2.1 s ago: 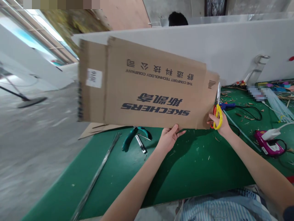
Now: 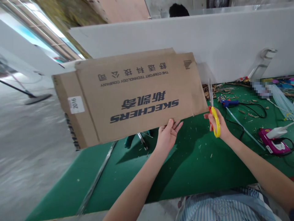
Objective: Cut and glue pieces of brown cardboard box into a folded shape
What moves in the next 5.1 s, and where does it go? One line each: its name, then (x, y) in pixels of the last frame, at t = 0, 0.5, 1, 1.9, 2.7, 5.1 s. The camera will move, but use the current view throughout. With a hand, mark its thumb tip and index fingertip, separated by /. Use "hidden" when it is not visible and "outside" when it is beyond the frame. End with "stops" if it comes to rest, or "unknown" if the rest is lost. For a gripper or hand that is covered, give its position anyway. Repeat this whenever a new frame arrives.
large brown Skechers cardboard sheet: (136, 98) (152, 79) (167, 88) (133, 83) (127, 75) (116, 49)
yellow and orange scissors: (213, 112) (218, 112) (216, 119) (220, 110) (220, 111) (206, 110)
left hand: (173, 119)/(171, 120) (185, 127)/(185, 128) (188, 128)/(189, 128) (172, 119)/(167, 116) (155, 114)/(152, 111) (173, 95)/(169, 94)
right hand: (208, 116)/(209, 109) (207, 115)/(210, 111) (206, 120)/(205, 112) (211, 114)/(214, 105) (221, 113)/(213, 114) (178, 136)/(175, 135)

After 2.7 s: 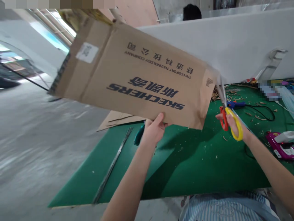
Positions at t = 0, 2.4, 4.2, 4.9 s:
large brown Skechers cardboard sheet: (140, 77) (134, 54) (161, 114) (148, 118)
yellow and orange scissors: (227, 112) (213, 111) stops
left hand: (163, 114)/(161, 110) (181, 96)/(178, 95) (166, 106)/(160, 85) (165, 90)/(151, 77)
right hand: (227, 114)/(219, 115) (184, 136)/(181, 134) (215, 102)/(216, 99) (223, 102)/(222, 94)

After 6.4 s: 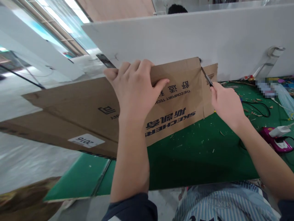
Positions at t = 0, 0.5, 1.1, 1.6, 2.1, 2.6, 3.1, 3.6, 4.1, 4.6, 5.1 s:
large brown Skechers cardboard sheet: (115, 117) (115, 115) (118, 111) (132, 106) (131, 103) (128, 101) (134, 98) (126, 98) (122, 109) (124, 113) (127, 109)
black and silver utility knife: (209, 80) (210, 83) (208, 85) (210, 87) (210, 94) (209, 92) (207, 92) (208, 94) (212, 96) stops
left hand: (167, 80)/(156, 71) (166, 79)/(158, 72) (163, 80)/(154, 69) (199, 59)/(191, 63) (196, 60)/(188, 67) (195, 64)/(187, 73) (195, 64)/(183, 74) (195, 64)/(183, 75) (200, 60)/(186, 73) (201, 62)/(187, 74) (202, 62)/(186, 74)
right hand: (212, 88)/(211, 93) (212, 92)/(214, 93) (211, 93)/(210, 93) (212, 95)/(212, 96) (212, 102)/(213, 97) (211, 98)/(211, 94) (212, 100)/(210, 93) (210, 105)/(210, 96) (214, 104)/(213, 95) (215, 101)/(213, 98) (215, 103)/(214, 98)

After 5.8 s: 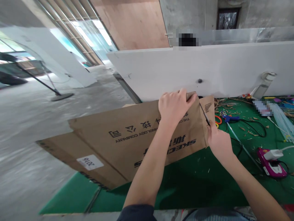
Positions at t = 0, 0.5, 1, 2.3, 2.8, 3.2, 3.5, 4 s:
black and silver utility knife: (207, 121) (207, 122) (208, 123) (206, 119) (206, 121) (206, 125) (208, 131) (208, 128)
right hand: (209, 128)/(210, 122) (209, 128)/(210, 122) (209, 131)/(211, 124) (207, 128)/(207, 119) (207, 130)/(207, 122) (207, 132)/(208, 125) (209, 137)/(210, 131) (209, 137)/(210, 129)

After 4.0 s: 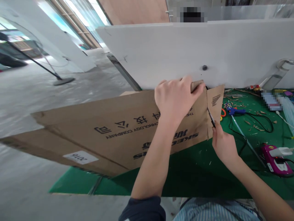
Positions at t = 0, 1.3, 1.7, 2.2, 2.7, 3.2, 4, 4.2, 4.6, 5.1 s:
black and silver utility knife: (213, 122) (212, 126) (213, 130) (213, 131) (213, 133) (212, 134) (209, 128) (212, 135) (211, 132) (214, 136)
right hand: (214, 131)/(214, 123) (213, 133)/(213, 125) (214, 136)/(214, 128) (214, 137)/(214, 130) (214, 138)/(213, 132) (213, 139)/(213, 133) (211, 136)/(212, 130) (213, 142)/(213, 135) (211, 139)/(211, 133) (216, 143)/(216, 138)

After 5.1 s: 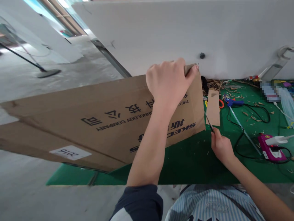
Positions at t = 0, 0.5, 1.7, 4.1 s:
large brown Skechers cardboard sheet: (122, 122) (121, 121) (181, 160) (197, 67)
black and silver utility knife: (211, 127) (217, 111) (229, 103) (237, 105)
small brown cardboard strip: (214, 107) (214, 107) (181, 83) hidden
left hand: (200, 65)/(186, 77) (200, 68)/(187, 80) (184, 94)/(183, 95) (150, 97)/(158, 98)
right hand: (214, 133)/(214, 129) (214, 119)/(218, 116) (225, 109)/(222, 111) (227, 112)/(228, 105)

